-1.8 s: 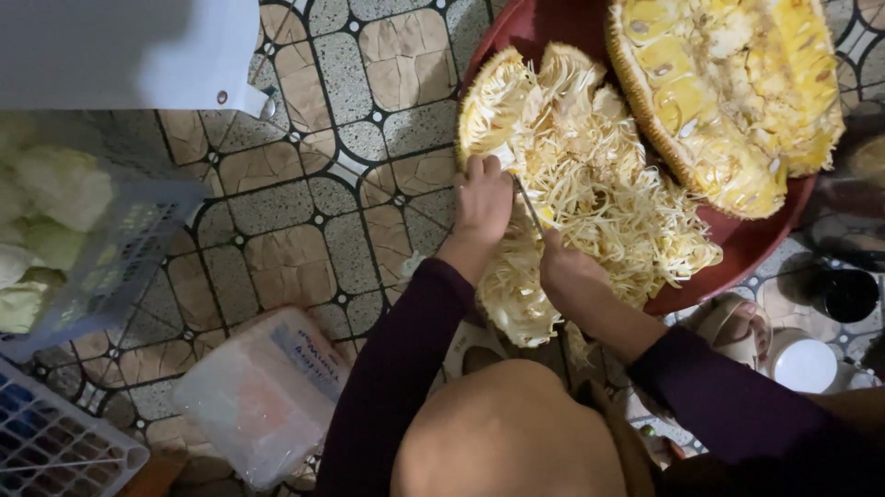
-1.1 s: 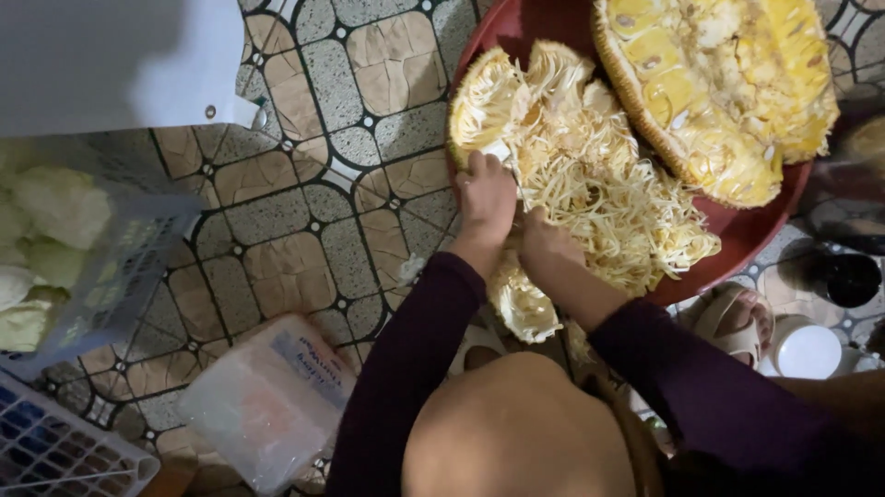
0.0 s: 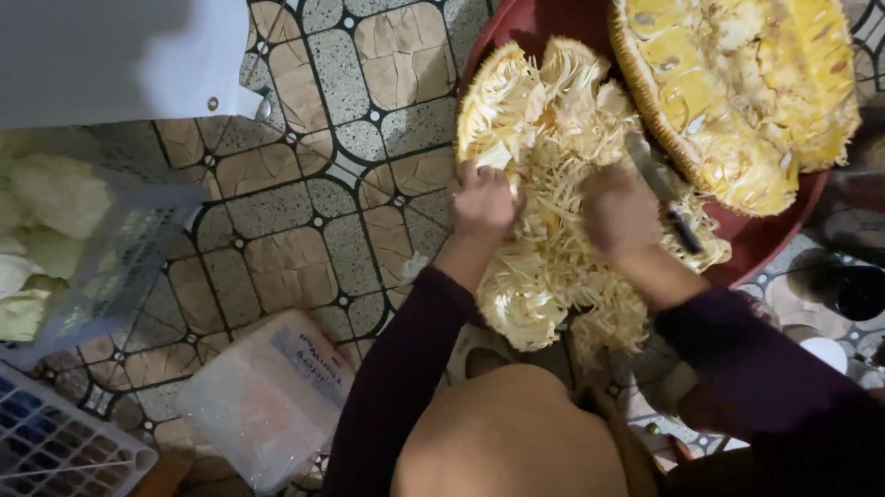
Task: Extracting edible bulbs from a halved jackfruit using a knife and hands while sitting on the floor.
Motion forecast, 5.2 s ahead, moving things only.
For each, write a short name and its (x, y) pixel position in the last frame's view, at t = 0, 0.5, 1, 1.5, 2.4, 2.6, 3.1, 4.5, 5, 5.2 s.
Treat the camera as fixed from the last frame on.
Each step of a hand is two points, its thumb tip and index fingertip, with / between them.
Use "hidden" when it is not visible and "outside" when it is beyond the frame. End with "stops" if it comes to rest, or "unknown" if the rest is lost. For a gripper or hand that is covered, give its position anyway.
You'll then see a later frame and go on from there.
stringy jackfruit rind section: (560, 193) (561, 191) (542, 205) stops
yellow jackfruit bulb: hidden (505, 190) (646, 233) (826, 331) (682, 217) (641, 217) (734, 247) hidden hidden hidden
left hand: (523, 194)/(492, 183) (530, 200)/(495, 163) (668, 225)/(643, 211) (840, 329)/(826, 307) (685, 228)/(660, 199) (635, 206)/(623, 191) (855, 248)/(717, 184) (432, 173)/(425, 159) (420, 167)/(435, 158) (421, 167)/(430, 155)
right hand: (589, 198)/(588, 191) (561, 251)/(566, 227) (660, 278)/(685, 227) (869, 274)/(860, 276) (640, 223)/(645, 180) (645, 196)/(641, 192) (755, 198)/(729, 170) (490, 173)/(480, 163) (472, 204)/(475, 198) (459, 195)/(451, 180)

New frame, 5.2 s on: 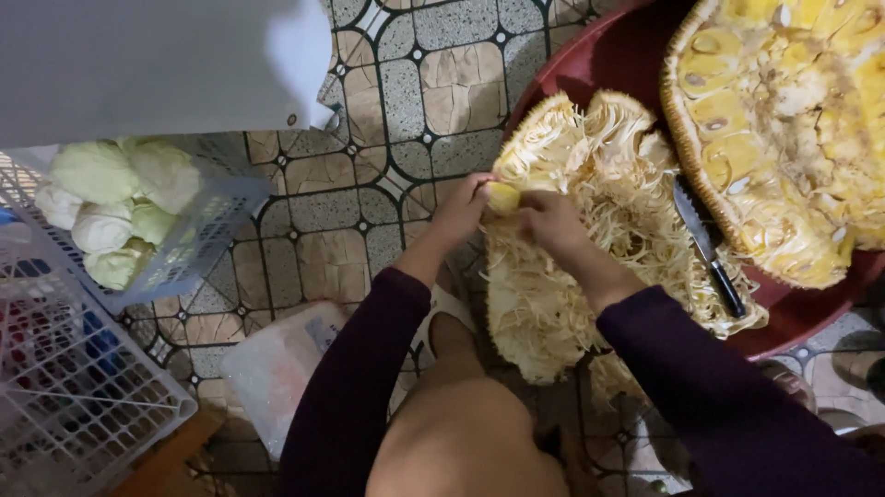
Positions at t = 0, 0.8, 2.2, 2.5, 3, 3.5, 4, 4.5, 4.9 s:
stringy jackfruit rind section: (602, 237) (605, 252) (593, 259) stops
yellow jackfruit bulb: (502, 197) (587, 192) (616, 168) (614, 150) (615, 160) (616, 153) outside outside outside
left hand: (489, 186)/(498, 176) (561, 189)/(555, 179) (606, 151)/(619, 162) (617, 151)/(611, 136) (626, 183)/(610, 136) (631, 175)/(618, 129) outside outside outside
right hand: (520, 217)/(514, 201) (580, 196)/(584, 207) (653, 144)/(633, 136) (651, 140)/(641, 119) (653, 137)/(647, 132) (660, 135)/(652, 126) outside unknown

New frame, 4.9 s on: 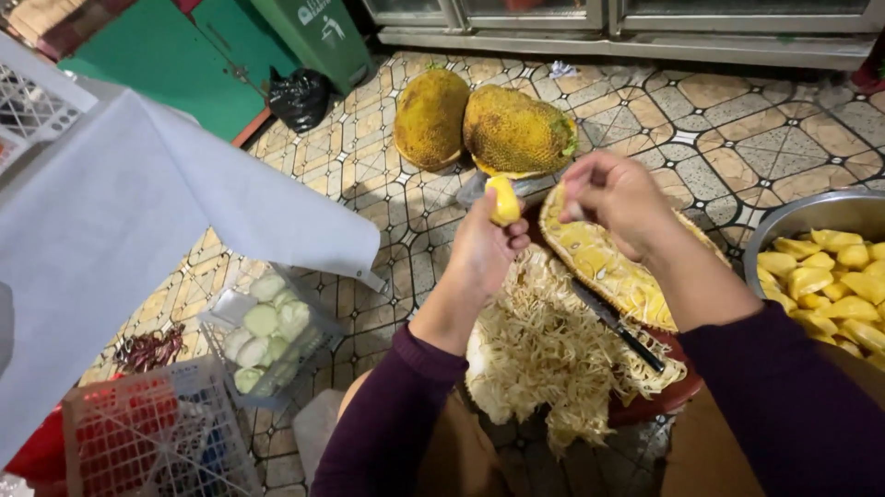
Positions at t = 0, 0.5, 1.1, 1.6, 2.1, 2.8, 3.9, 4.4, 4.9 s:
stringy jackfruit rind section: (546, 342) (546, 342) (541, 312) (543, 308) (540, 311) (536, 304) (535, 340) stops
yellow jackfruit bulb: (503, 200) (560, 220) hidden hidden hidden hidden hidden hidden hidden
yellow jackfruit bulb: hidden hidden hidden hidden hidden hidden (539, 230) (541, 259) (530, 263)
left hand: (486, 188)/(508, 194) (525, 205)/(560, 223) (501, 307)/(486, 300) (486, 294)/(487, 298) (482, 299)/(474, 295) (478, 303)/(476, 296) (521, 234)/(526, 236) (544, 255)/(541, 244) (510, 254)/(521, 241)
right hand: (567, 190)/(573, 176) (543, 223)/(543, 212) (731, 254)/(735, 238) (508, 318)/(513, 317) (501, 326)/(504, 315) (499, 323)/(503, 319) (535, 236)/(538, 224) (571, 226)/(571, 233) (554, 261)/(542, 239)

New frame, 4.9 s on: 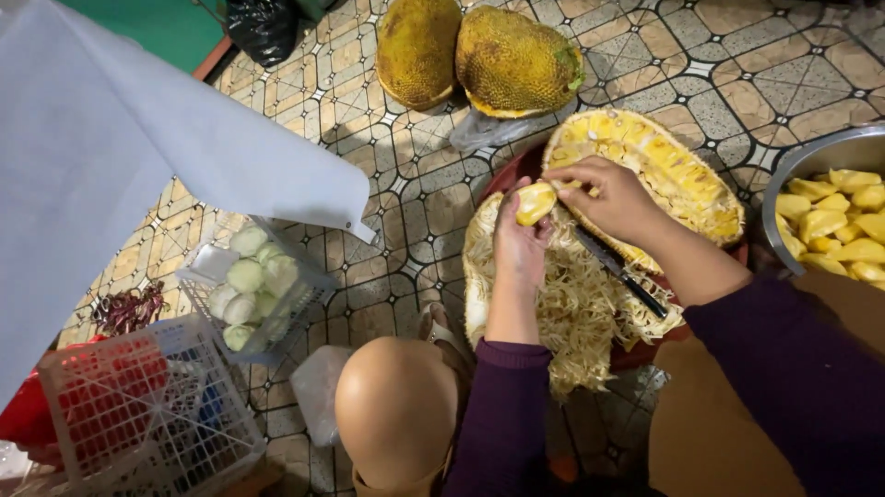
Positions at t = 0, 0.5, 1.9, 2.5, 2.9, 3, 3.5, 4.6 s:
yellow jackfruit bulb: (534, 203) (543, 207) (548, 193) (525, 203) (548, 189) (547, 186) (542, 186) (558, 207)
left hand: (512, 193)/(524, 178) (507, 187)/(536, 173) (525, 178)/(538, 180) (504, 182)/(541, 185) (559, 191)/(533, 164) (553, 186)/(529, 161) (539, 182)/(531, 165) (574, 222)/(558, 194)
right hand: (561, 199)/(549, 175) (544, 217)/(541, 202) (565, 183)/(567, 195) (601, 174)/(607, 164) (581, 180)/(574, 167) (578, 187)/(572, 171) (579, 182)/(575, 177) (579, 196)/(574, 198)

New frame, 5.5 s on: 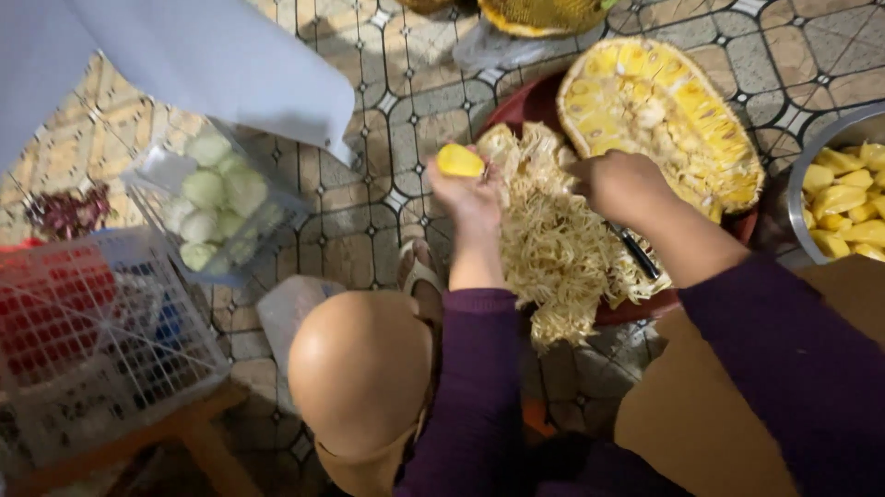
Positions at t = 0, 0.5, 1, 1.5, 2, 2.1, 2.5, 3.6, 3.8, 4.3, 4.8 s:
black-handled knife: (625, 239) (625, 239) (625, 239) (625, 239) (625, 239) (625, 239) (636, 236) (600, 261) stops
stringy jackfruit rind section: (545, 237) (545, 237) (554, 238) (543, 221) (547, 205) (542, 201) (531, 194) stops
jackfruit half with yellow bulbs: (657, 130) (657, 130) (657, 130) (657, 130) (657, 130) (657, 130) (657, 130) (689, 119) (681, 121) (694, 118) (694, 118)
yellow jackfruit bulb: (460, 162) (623, 156) hidden hidden hidden hidden hidden hidden hidden hidden hidden
left hand: (422, 154)/(452, 142) (562, 135)/(582, 158) (486, 180)/(479, 170) (486, 171)/(481, 165) (501, 140)/(495, 119) (533, 126)/(532, 113) (639, 190)/(621, 191) (689, 186)/(696, 169) (699, 222)/(705, 192) (761, 212)/(757, 209) (739, 120)/(752, 140)
right hand: (590, 189)/(577, 179) (608, 159)/(624, 145) unknown

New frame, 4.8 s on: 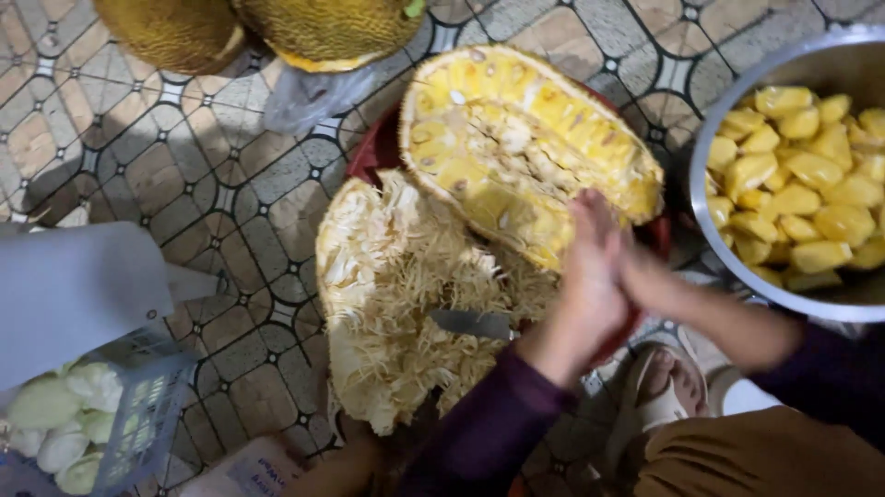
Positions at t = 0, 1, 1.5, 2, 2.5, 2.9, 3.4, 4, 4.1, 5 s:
jackfruit half with yellow bulbs: (530, 155) (503, 172) (515, 173) (506, 182) (487, 213) (483, 219) (492, 219) (490, 246) (482, 238) (488, 223)
left hand: (566, 194)/(597, 188) (471, 200)/(399, 175) (477, 218)/(430, 223) (504, 213)/(465, 245) (449, 222)/(424, 205) (443, 228)/(397, 194) (440, 210)/(393, 189) (436, 225)/(396, 203) (444, 217)/(394, 190) (546, 120)/(548, 106)
right hand: (614, 247)/(595, 245) (536, 144)/(553, 94) (532, 150)/(561, 97) (526, 166)/(543, 100) (516, 212)/(555, 200) (516, 235)/(567, 197) (534, 271)/(510, 262) (539, 292)/(515, 278) (533, 273)/(501, 254) (545, 113)/(554, 113)

